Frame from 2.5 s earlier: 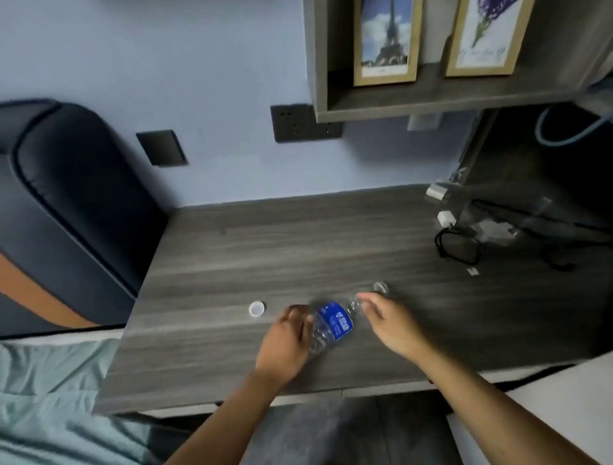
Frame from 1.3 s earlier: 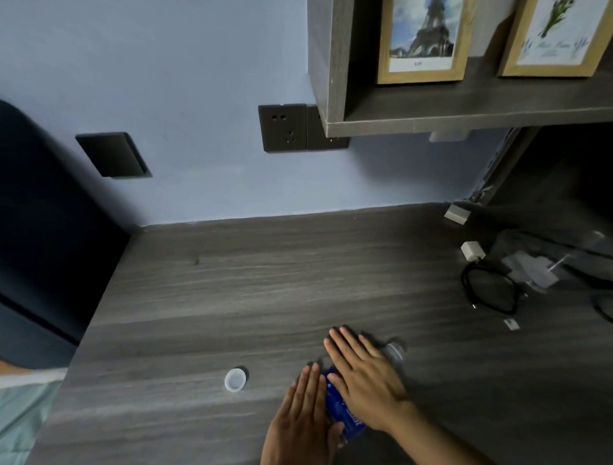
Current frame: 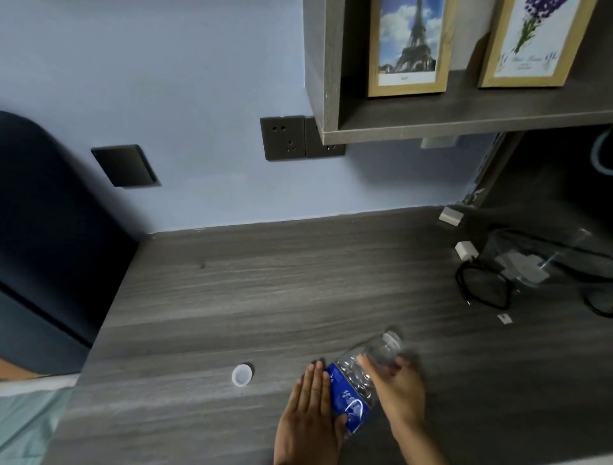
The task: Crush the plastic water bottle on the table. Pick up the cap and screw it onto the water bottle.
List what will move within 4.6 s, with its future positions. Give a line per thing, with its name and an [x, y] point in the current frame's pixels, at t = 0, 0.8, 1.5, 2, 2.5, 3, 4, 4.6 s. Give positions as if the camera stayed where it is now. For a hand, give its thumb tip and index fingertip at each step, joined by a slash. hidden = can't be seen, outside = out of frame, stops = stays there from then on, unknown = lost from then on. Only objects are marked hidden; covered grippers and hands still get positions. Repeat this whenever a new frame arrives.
clear plastic water bottle with blue label: [349, 397] [343, 395] [346, 397] [364, 411] [368, 403] [355, 389] [373, 434] [377, 426]
small white bottle cap: [242, 374] [242, 374] [244, 373] [281, 356] [285, 361] [279, 364] [282, 379] [285, 377]
left hand: [340, 396]/[323, 384] [334, 400]/[320, 395] [249, 373]/[245, 344] [292, 358]/[297, 351] [288, 368]/[291, 359] [286, 380]/[289, 363] [283, 392]/[293, 367] [287, 386]/[292, 376]
right hand: [356, 357]/[371, 368] [352, 353]/[358, 344] [337, 347]/[342, 340] [321, 372]/[323, 362] [319, 375]/[314, 360] [312, 374]/[306, 358] [315, 408]/[310, 397] [315, 400]/[312, 380]

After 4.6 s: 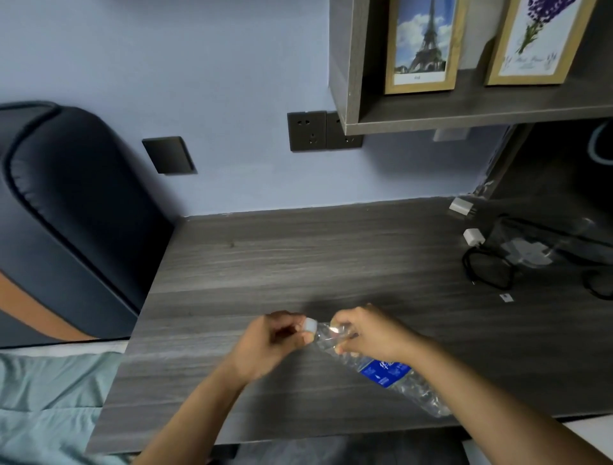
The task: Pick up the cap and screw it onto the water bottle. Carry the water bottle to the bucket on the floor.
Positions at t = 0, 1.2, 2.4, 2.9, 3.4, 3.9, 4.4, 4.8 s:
clear plastic water bottle with blue label: [385, 370] outside outside outside outside outside hidden hidden
small white bottle cap: [309, 326] [341, 395] outside outside outside outside hidden hidden
left hand: [312, 331]/[315, 326] [308, 424]/[309, 446] outside outside outside outside unknown
right hand: [333, 348]/[331, 333] outside outside outside outside outside unknown

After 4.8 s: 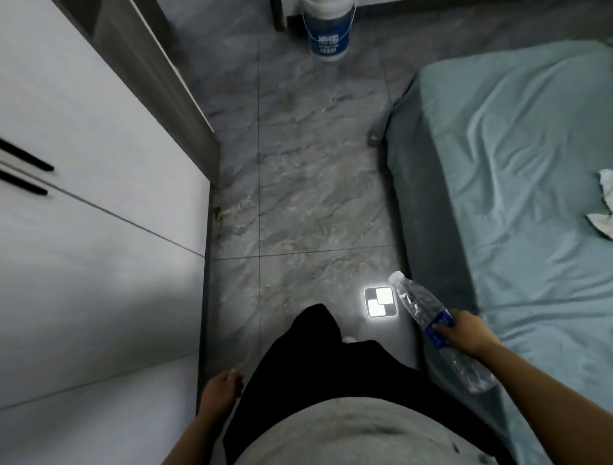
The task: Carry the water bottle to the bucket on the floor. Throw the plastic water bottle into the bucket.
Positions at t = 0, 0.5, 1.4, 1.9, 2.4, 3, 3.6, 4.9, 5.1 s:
clear plastic water bottle with blue label: [441, 330] [425, 249] [403, 85] [406, 42] outside outside outside [329, 22] [325, 35]
small white bottle cap: [397, 279] [390, 219] [378, 68] [388, 35] outside outside outside hidden hidden
left hand: [236, 372]/[244, 393] [233, 229]/[239, 244] [258, 97]/[258, 88] [269, 9]/[274, 11] outside/[278, 0] outside outside outside outside
right hand: [435, 330]/[444, 332] [423, 260]/[424, 265] [402, 87]/[404, 93] [402, 47]/[404, 54] outside outside outside [329, 16]/[331, 21] [326, 30]/[328, 33]

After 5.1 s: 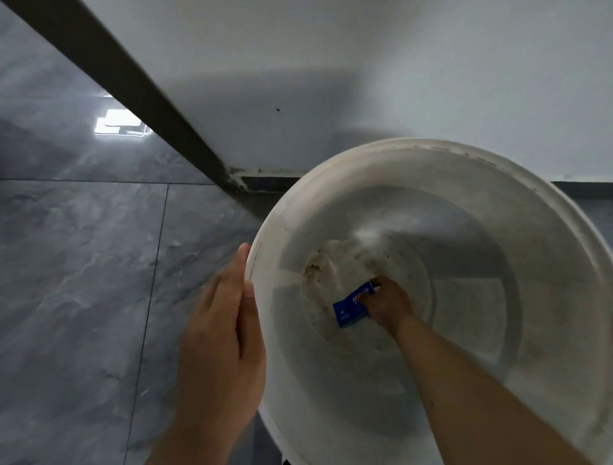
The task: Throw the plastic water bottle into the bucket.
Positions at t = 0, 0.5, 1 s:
right hand: [359, 294]/[364, 288] [352, 296]/[363, 293] [381, 298]/[381, 302]

